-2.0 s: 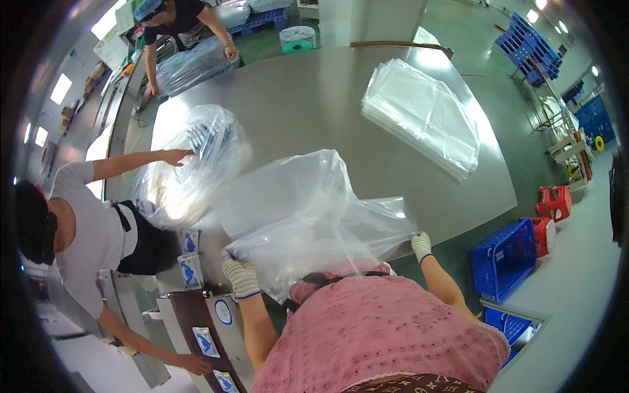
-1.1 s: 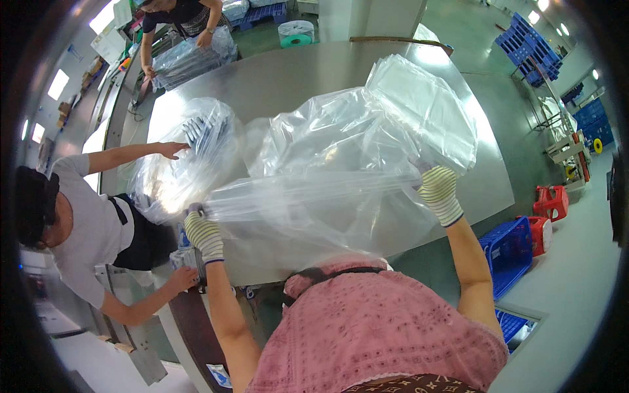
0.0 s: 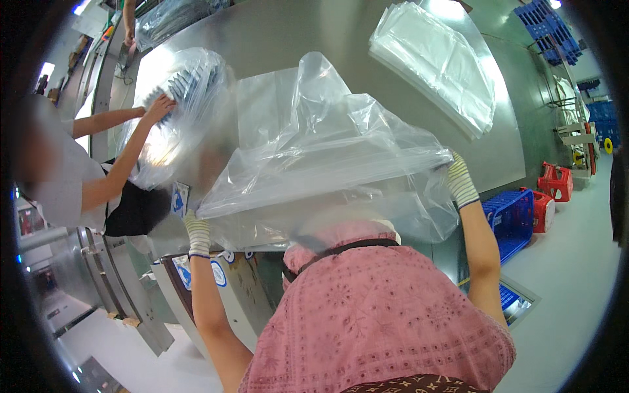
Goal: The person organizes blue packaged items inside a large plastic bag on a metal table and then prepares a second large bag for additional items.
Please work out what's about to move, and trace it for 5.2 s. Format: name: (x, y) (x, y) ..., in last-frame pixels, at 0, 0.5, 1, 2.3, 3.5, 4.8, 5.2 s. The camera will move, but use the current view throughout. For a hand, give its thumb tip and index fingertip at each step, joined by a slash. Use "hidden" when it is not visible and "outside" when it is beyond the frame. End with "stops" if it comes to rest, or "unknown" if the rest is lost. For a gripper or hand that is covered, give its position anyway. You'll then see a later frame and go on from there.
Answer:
large clear plastic bag: (324, 162) (341, 186) (328, 184) (333, 174) (340, 175) (279, 136) (287, 136)
left hand: (198, 211)/(198, 201) (239, 232)/(246, 227) (201, 201)/(216, 182) (240, 222)/(262, 228) (200, 198)/(208, 193) (297, 164)/(302, 159) (263, 171)/(257, 166)
right hand: (443, 150)/(438, 150) (467, 154)/(469, 163) (404, 155)/(413, 136) (366, 179)/(360, 151) (428, 128)/(420, 138) (355, 148)/(333, 153) (379, 152)/(359, 148)

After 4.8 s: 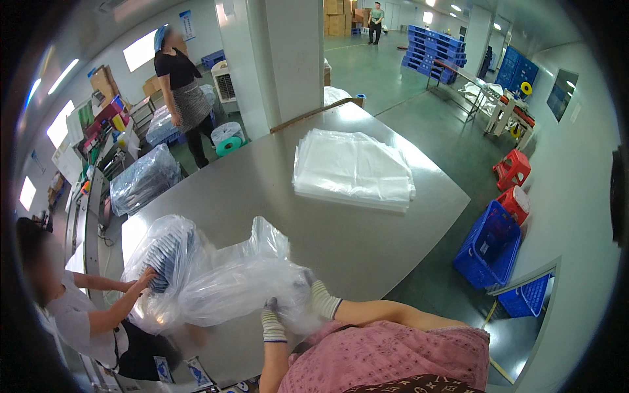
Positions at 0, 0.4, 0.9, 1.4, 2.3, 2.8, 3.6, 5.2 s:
large clear plastic bag: (251, 280) (258, 278) (258, 281) (252, 279) (285, 257) (301, 282) (306, 298) (305, 304)
left hand: (273, 297)/(277, 293) (250, 311)/(244, 310) (256, 313)/(247, 311) (232, 316)/(226, 314) (313, 329)/(308, 314) (260, 332)/(256, 318) (222, 326)/(221, 316) (266, 344)/(257, 341)
right hand: (308, 268)/(294, 279) (328, 263)/(313, 267) (325, 271)/(312, 276) (326, 294)/(324, 300) (298, 279)/(299, 269) (341, 273)/(342, 268) (385, 294)/(382, 285) (339, 258)/(337, 255)

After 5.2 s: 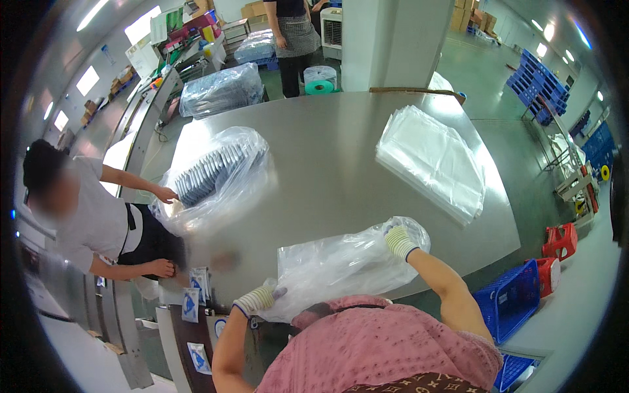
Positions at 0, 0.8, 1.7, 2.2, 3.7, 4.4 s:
large clear plastic bag: (339, 267) (330, 273) (345, 260) (324, 230) (348, 225) (314, 213)
left hand: (286, 291)/(276, 284) (250, 271)/(246, 268) (279, 253)/(282, 254) (234, 243)/(239, 244) (294, 270)/(286, 263) (300, 247)/(297, 246)
right hand: (389, 238)/(387, 233) (399, 233)/(404, 238) (408, 222)/(412, 217) (379, 275)/(386, 273) (395, 239)/(401, 235) (353, 270)/(338, 254)

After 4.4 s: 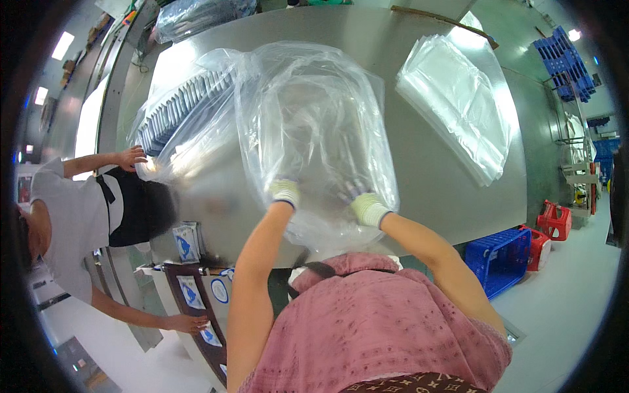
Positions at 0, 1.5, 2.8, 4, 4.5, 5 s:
large clear plastic bag: (316, 147) (315, 145) (326, 149) (314, 162) (326, 164) (330, 167)
left hand: (299, 189)/(295, 185) (285, 99)/(267, 69) (333, 181)/(339, 161) (330, 219)/(333, 203) (348, 227)/(355, 210) (344, 261)/(352, 247)
right hand: (357, 216)/(342, 196) (332, 88)/(340, 57) (318, 107)/(319, 94) (358, 239)/(358, 234) (345, 185)/(347, 176) (308, 154)/(307, 125)

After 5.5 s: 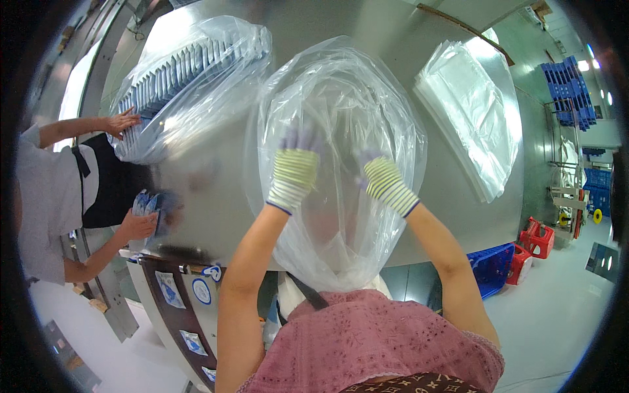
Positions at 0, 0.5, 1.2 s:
large clear plastic bag: (336, 162) (338, 171) (333, 177)
left hand: (314, 157)/(314, 136) (277, 106)/(284, 94) (305, 95)/(310, 70)
right hand: (354, 182)/(359, 150) (374, 90)/(375, 88) (359, 83)/(359, 94)

